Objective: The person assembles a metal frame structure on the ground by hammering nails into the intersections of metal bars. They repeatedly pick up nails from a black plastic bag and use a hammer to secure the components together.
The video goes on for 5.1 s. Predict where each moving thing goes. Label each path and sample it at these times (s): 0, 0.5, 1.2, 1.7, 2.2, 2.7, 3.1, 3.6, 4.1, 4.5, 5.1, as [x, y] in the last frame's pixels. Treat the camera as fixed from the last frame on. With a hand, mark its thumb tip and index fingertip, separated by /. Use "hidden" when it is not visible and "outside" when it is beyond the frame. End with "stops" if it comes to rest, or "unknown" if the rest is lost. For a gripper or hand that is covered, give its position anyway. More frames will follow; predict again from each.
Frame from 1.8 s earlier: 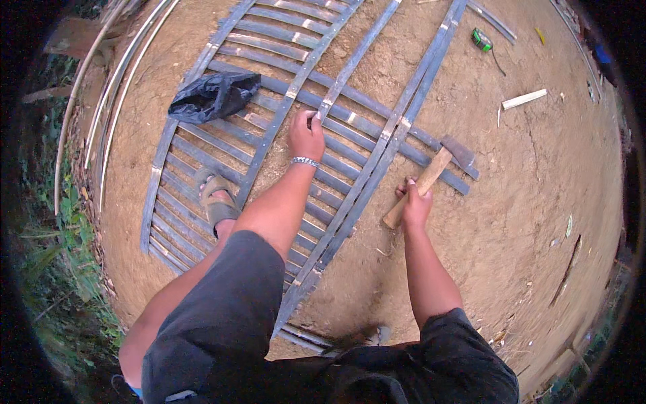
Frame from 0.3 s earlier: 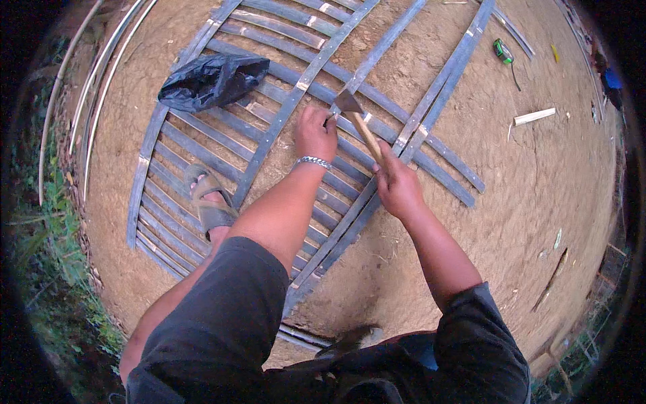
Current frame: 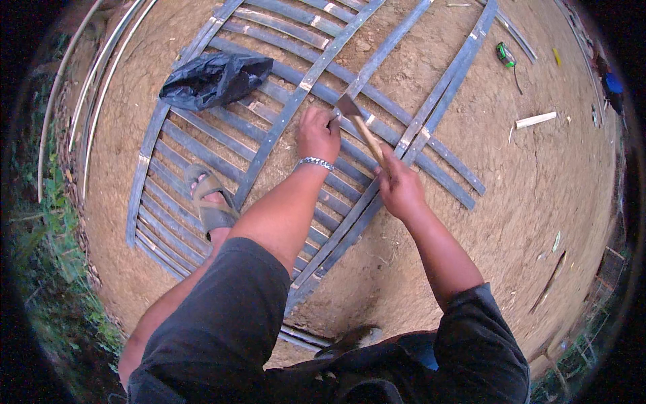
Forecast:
wooden-handled hatchet: [366, 134] [362, 137] [369, 135] [408, 160] [421, 169] [423, 167] [379, 137] [371, 145] [433, 168] [427, 167] [392, 138]
left hand: [335, 120]/[332, 117] [334, 120]/[331, 118] [334, 119]/[331, 118] [327, 124]/[316, 102] [328, 128]/[318, 103] [326, 126]/[319, 109] [327, 125]/[325, 119] stops
right hand: [379, 169]/[381, 142] [379, 169]/[382, 141] [382, 172]/[384, 145] [391, 184]/[401, 169] [403, 180]/[414, 171] [402, 182]/[415, 172] [380, 176]/[388, 149] [373, 183]/[383, 159] [409, 178]/[418, 176] [403, 176]/[413, 173] [378, 173]/[388, 147]

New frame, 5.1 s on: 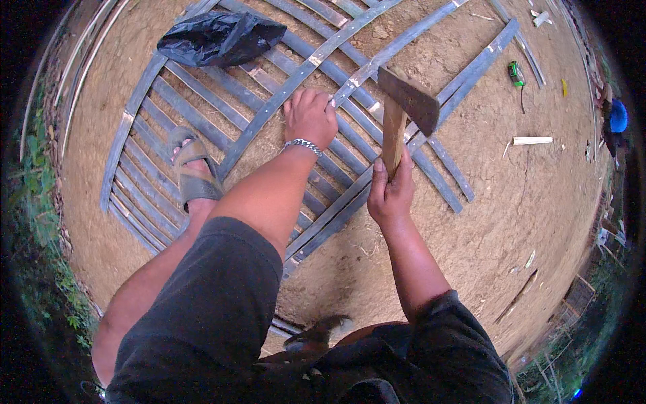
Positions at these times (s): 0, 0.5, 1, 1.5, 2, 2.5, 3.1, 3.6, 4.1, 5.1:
wooden-handled hatchet: [395, 131] [363, 127] [385, 126] [365, 133] [390, 133] [429, 195] [487, 279] [512, 217] [495, 193] [492, 190]
left hand: [329, 106]/[327, 98] [331, 106]/[328, 100] [331, 106]/[325, 98] [332, 106]/[325, 99] [329, 107]/[325, 98] [322, 108]/[323, 88] [142, 201]/[147, 177] [245, 278]/[245, 257] [304, 127]/[296, 107] [499, 85]/[486, 55]
right hand: [374, 164]/[389, 139] [370, 165]/[378, 142] [378, 159]/[389, 131] [378, 160]/[382, 135] [388, 167]/[396, 149] [401, 200]/[409, 197] [460, 304]/[466, 296] [488, 242]/[496, 234] [486, 202]/[497, 202] [463, 210]/[474, 199]

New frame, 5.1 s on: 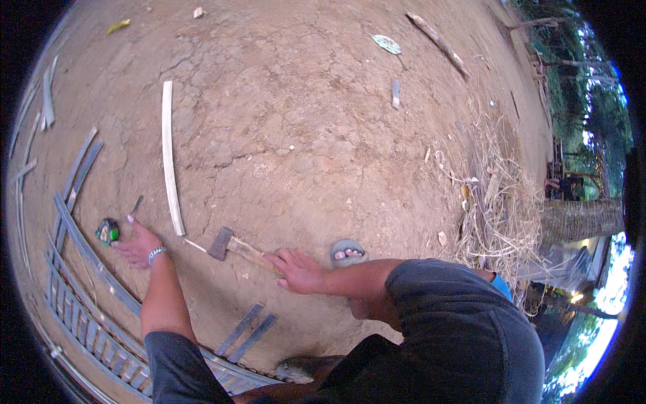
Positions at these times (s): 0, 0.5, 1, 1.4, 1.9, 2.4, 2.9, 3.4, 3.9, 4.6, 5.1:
wooden-handled hatchet: [249, 254] [263, 259] [263, 259] [263, 259] [263, 259] [263, 259] [263, 259] [263, 259] [263, 259] [259, 244] outside
short gray slat offcut: [396, 94] [394, 95] [305, 110] [194, 147] [178, 343] [192, 357] [198, 356] [197, 354] [201, 368] stops
left hand: [131, 216]/[112, 245] [126, 222]/[108, 252] [134, 216]/[121, 238] [260, 353]/[250, 340] [234, 380]/[228, 383] [232, 380]/[228, 381] [232, 380]/[228, 382] [230, 381]/[227, 382] [225, 380]/[223, 379] stops
right hand: [278, 282]/[267, 252] [384, 108]/[395, 103] [389, 111]/[391, 107] [219, 143]/[208, 125] [176, 314]/[163, 322] [182, 334]/[178, 344] [186, 337]/[179, 341] [186, 335]/[178, 337] [271, 312]/[251, 317] [283, 234]/[284, 221] [237, 363]/[221, 358]

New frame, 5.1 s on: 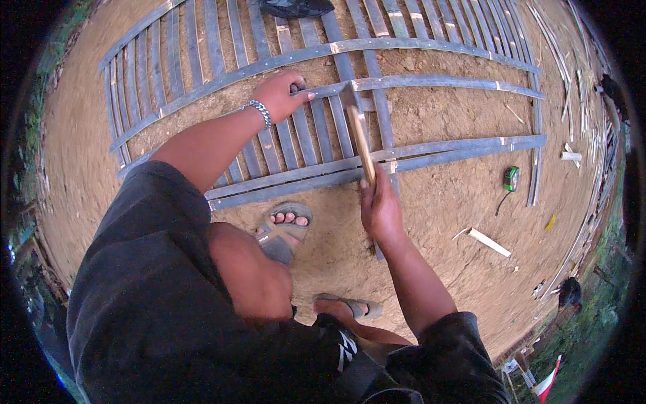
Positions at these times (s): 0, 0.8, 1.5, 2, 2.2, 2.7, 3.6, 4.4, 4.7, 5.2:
wooden-handled hatchet: [360, 136] [356, 126] [385, 117] [455, 230] [450, 215] [446, 230] stops
short gray slat offcut: [367, 104] [367, 104] [367, 104] [367, 104] [367, 104] [371, 105] [415, 226] [361, 257] stops
left hand: [311, 97]/[299, 90] [310, 99]/[299, 84] [306, 99]/[298, 88] [299, 108]/[295, 90] [297, 106]/[291, 92] [297, 106]/[290, 94] [284, 99]/[279, 79] [207, 313]/[201, 306] [213, 318]/[205, 313] [203, 207]/[185, 178]
right hand: [366, 185]/[378, 165] [371, 168]/[379, 153] [377, 166]/[390, 153] [438, 243]/[451, 242] [431, 220]/[453, 213] [391, 116]/[389, 96] [424, 241]/[432, 231] [363, 211]/[371, 195] [347, 221]/[359, 190] [355, 223]/[371, 192]

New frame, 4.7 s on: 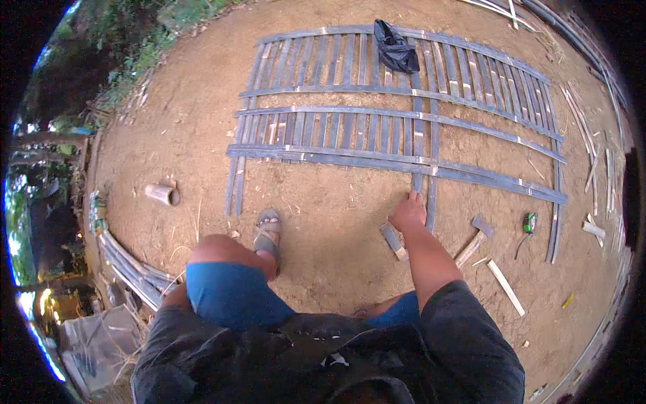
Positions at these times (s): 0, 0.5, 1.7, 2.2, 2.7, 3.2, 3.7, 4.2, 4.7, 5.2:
black plastic bag: [396, 48] [396, 48] [398, 54] [412, 122] [362, 201] [370, 212] [400, 248] [398, 274] [401, 281] [389, 268]
left hand: [233, 262]/[228, 257] [293, 163]/[291, 139] [300, 152]/[302, 133] [300, 151]/[300, 131] [300, 147]/[299, 130] [343, 217]/[347, 189] [381, 232]/[398, 219] [364, 266]/[387, 253] [329, 267]/[347, 257] [330, 265]/[337, 257]
right hand: [393, 218]/[409, 199] [399, 220]/[417, 198] [423, 39]/[429, 42] [452, 89]/[462, 98] [332, 225]/[338, 214] [375, 225]/[379, 218] [389, 267]/[415, 257] [397, 281]/[408, 277] [402, 284]/[412, 280] [337, 271]/[346, 265]

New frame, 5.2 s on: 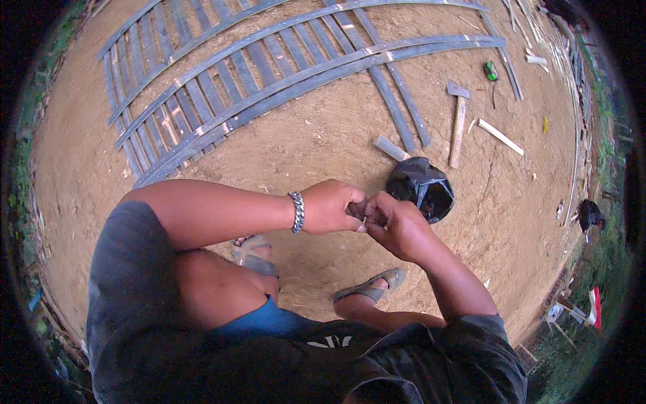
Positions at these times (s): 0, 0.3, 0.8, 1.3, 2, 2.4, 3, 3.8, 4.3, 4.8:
short gray slat offcut: [392, 149] [392, 149] [392, 148] [309, 137] [296, 128] [281, 128] [274, 121] [268, 120] [256, 117] [256, 117]
small bunch of nails: [363, 214] [320, 219] [196, 144] [204, 128] hidden hidden hidden hidden hidden hidden
left hand: [359, 228]/[356, 213] [317, 227]/[318, 218] [204, 147]/[199, 143] [203, 133]/[201, 128] [223, 142]/[214, 117] [223, 138]/[215, 117] [222, 136]/[212, 115] [224, 136]/[212, 117] [226, 108]/[219, 97] [223, 119]/[223, 107]
right hand: [370, 227]/[375, 214] [330, 229]/[331, 212] [401, 161]/[401, 142] [329, 143]/[317, 128] [313, 134]/[322, 110] [297, 135]/[308, 109] [284, 128]/[306, 104] [291, 126]/[308, 104] [282, 67]/[286, 47] [278, 73]/[281, 54]

